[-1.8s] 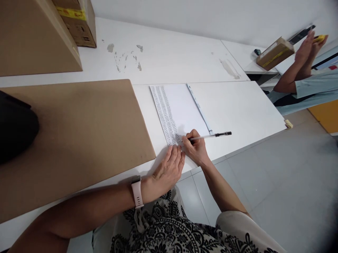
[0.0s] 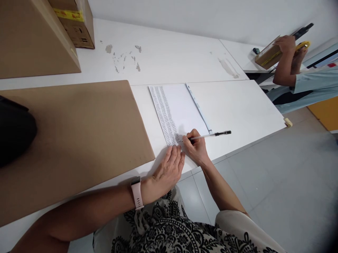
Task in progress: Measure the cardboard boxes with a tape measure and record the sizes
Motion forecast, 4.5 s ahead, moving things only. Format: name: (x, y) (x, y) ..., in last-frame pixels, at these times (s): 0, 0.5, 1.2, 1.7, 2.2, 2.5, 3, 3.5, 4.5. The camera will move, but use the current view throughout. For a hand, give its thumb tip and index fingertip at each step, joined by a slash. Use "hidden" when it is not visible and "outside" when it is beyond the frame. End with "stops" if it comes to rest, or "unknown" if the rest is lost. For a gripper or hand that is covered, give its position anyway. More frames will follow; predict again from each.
clear pen with black grip and cap: (208, 136) (208, 135) (209, 135) (208, 144) (179, 140) stops
yellow and black tape measure: (8, 129) (8, 129) (8, 129) (8, 129) (8, 129) outside outside hidden outside
right hand: (183, 136)/(189, 141) (184, 136)/(189, 141) (185, 136)/(190, 141) (191, 130)/(190, 129) (190, 132)/(188, 120) (189, 132)/(189, 122) unknown

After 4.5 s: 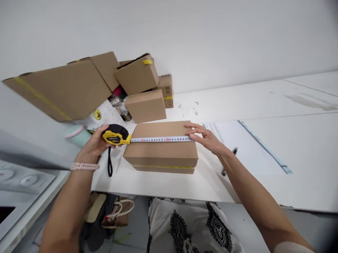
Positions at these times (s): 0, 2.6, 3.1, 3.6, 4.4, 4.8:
yellow and black tape measure: (116, 136) hidden (171, 239) (138, 198) (109, 161) (111, 158)
cardboard box with yellow tape: (162, 146) (162, 146) (162, 146) (158, 148) (152, 142) (158, 142)
right hand: (189, 136)/(186, 137) (173, 120)/(170, 124) (172, 121)/(171, 126) (200, 130)/(188, 130) (190, 149)/(191, 142) (180, 157)/(187, 154)

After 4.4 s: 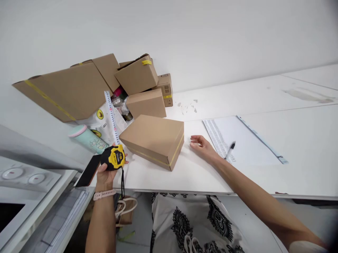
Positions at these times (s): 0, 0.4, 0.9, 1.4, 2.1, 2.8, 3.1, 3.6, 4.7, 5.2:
clear pen with black grip and cap: (229, 151) (229, 151) (229, 151) (229, 151) (229, 151) (229, 151) (229, 151) (229, 151) (226, 153) (255, 143)
yellow and black tape measure: (113, 157) (115, 155) (118, 163) (151, 168) (156, 163) (160, 175) (175, 169) (187, 189) (170, 163) (178, 156)
cardboard box with yellow tape: (154, 139) (160, 139) (156, 122) stops
left hand: (108, 164)/(114, 146) (103, 161)/(113, 143) (98, 167)/(120, 136) (139, 159)/(157, 149) (146, 154)/(162, 144) (155, 174)/(159, 147) (179, 181)/(167, 141) (189, 209)/(187, 153) (172, 169)/(174, 147) (191, 162)/(186, 145)
right hand: (190, 143)/(192, 138) (181, 150)/(188, 148) (184, 109)/(187, 112) (179, 98)/(175, 98) (171, 102)/(173, 103) (178, 91)/(176, 97) (190, 129)/(182, 128) (229, 107)/(226, 106) (225, 154)/(220, 152) (256, 144)/(249, 137)

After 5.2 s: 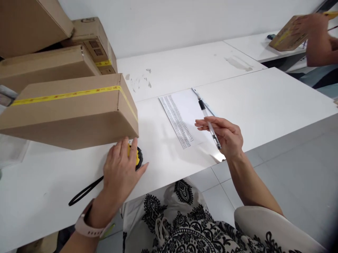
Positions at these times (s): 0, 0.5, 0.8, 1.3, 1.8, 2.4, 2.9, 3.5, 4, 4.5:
clear pen with black grip and cap: (210, 124) (205, 127) (214, 136) (215, 131) (216, 133) stops
left hand: (149, 160)/(139, 140) (197, 171)/(201, 151) (195, 167)/(200, 150) stops
right hand: (211, 126)/(204, 119) (209, 122)/(195, 123) (198, 129)/(196, 130) (192, 135)/(195, 136) (193, 137)/(200, 140) stops

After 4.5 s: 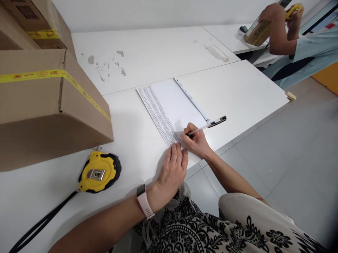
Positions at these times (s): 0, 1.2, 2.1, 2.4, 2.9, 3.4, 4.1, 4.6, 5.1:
clear pen with black grip and cap: (203, 128) (204, 127) (225, 136) hidden hidden hidden hidden (210, 195) hidden
left hand: (182, 164)/(185, 148) (181, 164)/(185, 148) (181, 165)/(184, 149) (180, 166)/(184, 149) (180, 167)/(184, 149) (181, 160)/(183, 147) (182, 163)/(183, 146) (180, 165)/(184, 149) (117, 168)/(93, 152)
right hand: (181, 135)/(187, 137) (181, 134)/(188, 136) (180, 135)/(186, 137) (181, 135)/(186, 136) (180, 130)/(183, 130) (180, 126)/(176, 125) (177, 130)/(173, 124) (186, 125)/(183, 116) (187, 124)/(184, 113)

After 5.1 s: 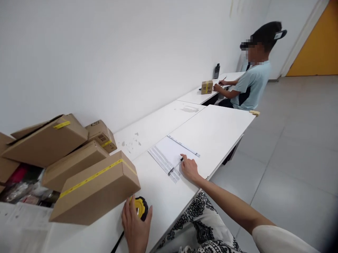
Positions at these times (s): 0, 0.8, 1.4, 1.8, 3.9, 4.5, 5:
yellow and black tape measure: (139, 209) hidden hidden (110, 245) hidden (74, 236) (65, 234)
cardboard box with yellow tape: (96, 188) (98, 187) (114, 188) (133, 200) stops
right hand: (185, 163)/(181, 156) (136, 179)/(136, 163) (142, 171)/(144, 160) (123, 213)/(122, 205) (153, 163)/(160, 167) (154, 165)/(158, 165) (149, 171)/(150, 167)

